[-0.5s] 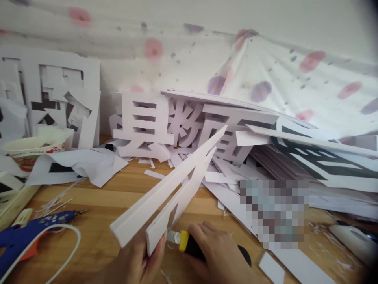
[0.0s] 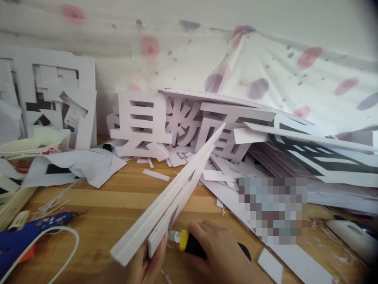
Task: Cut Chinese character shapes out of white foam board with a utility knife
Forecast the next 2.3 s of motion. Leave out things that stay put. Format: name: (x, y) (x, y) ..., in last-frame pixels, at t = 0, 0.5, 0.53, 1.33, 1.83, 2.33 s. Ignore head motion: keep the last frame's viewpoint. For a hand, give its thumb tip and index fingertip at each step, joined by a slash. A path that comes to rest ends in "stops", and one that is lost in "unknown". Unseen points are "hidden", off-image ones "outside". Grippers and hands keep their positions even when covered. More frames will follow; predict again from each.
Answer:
partly cut white foam board character: (175, 188) (174, 188) (174, 188) (155, 181) (176, 195) (175, 200)
yellow and black utility knife: (198, 245) (197, 238) (197, 237) (212, 212) (236, 202) (232, 206)
right hand: (191, 256)/(187, 241) (187, 244)/(186, 243) (187, 242)/(186, 244) (202, 211)/(202, 211) (226, 185)/(227, 195) (218, 190)/(223, 193)

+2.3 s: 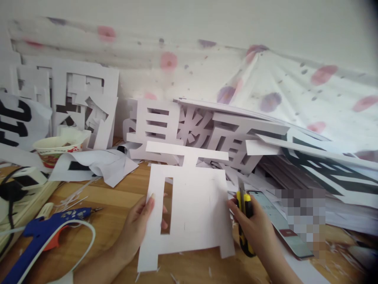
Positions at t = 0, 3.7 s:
partly cut white foam board character: (188, 205) (181, 180)
yellow and black utility knife: (245, 217) (232, 220)
right hand: (230, 199)/(235, 203) (225, 197)/(222, 194)

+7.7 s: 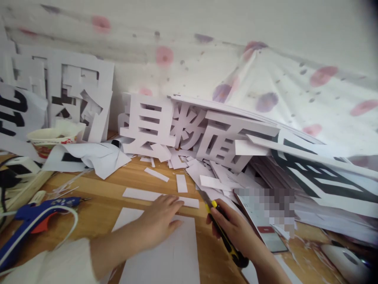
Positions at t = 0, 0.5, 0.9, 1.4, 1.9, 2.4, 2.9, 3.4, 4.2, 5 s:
partly cut white foam board character: (162, 248) (163, 259) (160, 260) (160, 262) (158, 266) (158, 268) (159, 268) (158, 268) (156, 267) (159, 252)
yellow and black utility knife: (223, 229) (211, 240) (210, 244) (205, 242) (204, 242) (207, 245) (217, 247) (211, 248) (206, 245) outside
left hand: (181, 225)/(183, 204) (179, 270)/(182, 213) stops
right hand: (209, 208)/(210, 219) (204, 242)/(206, 246) (203, 248)/(207, 247) (203, 250)/(201, 236) (203, 248)/(201, 236) (205, 247)/(203, 234) (211, 253)/(211, 244) (208, 249)/(210, 250) (206, 247)/(203, 231) outside

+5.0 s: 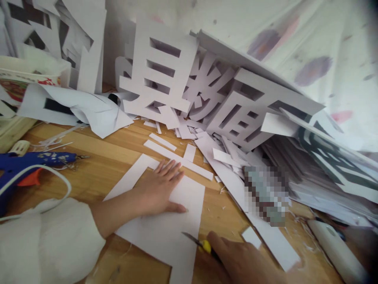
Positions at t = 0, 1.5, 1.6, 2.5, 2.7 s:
yellow and black utility knife: (213, 251) hidden hidden (202, 252) (205, 252)
left hand: (189, 213)/(183, 173) (187, 222)/(190, 186) (187, 221)/(190, 186) unknown

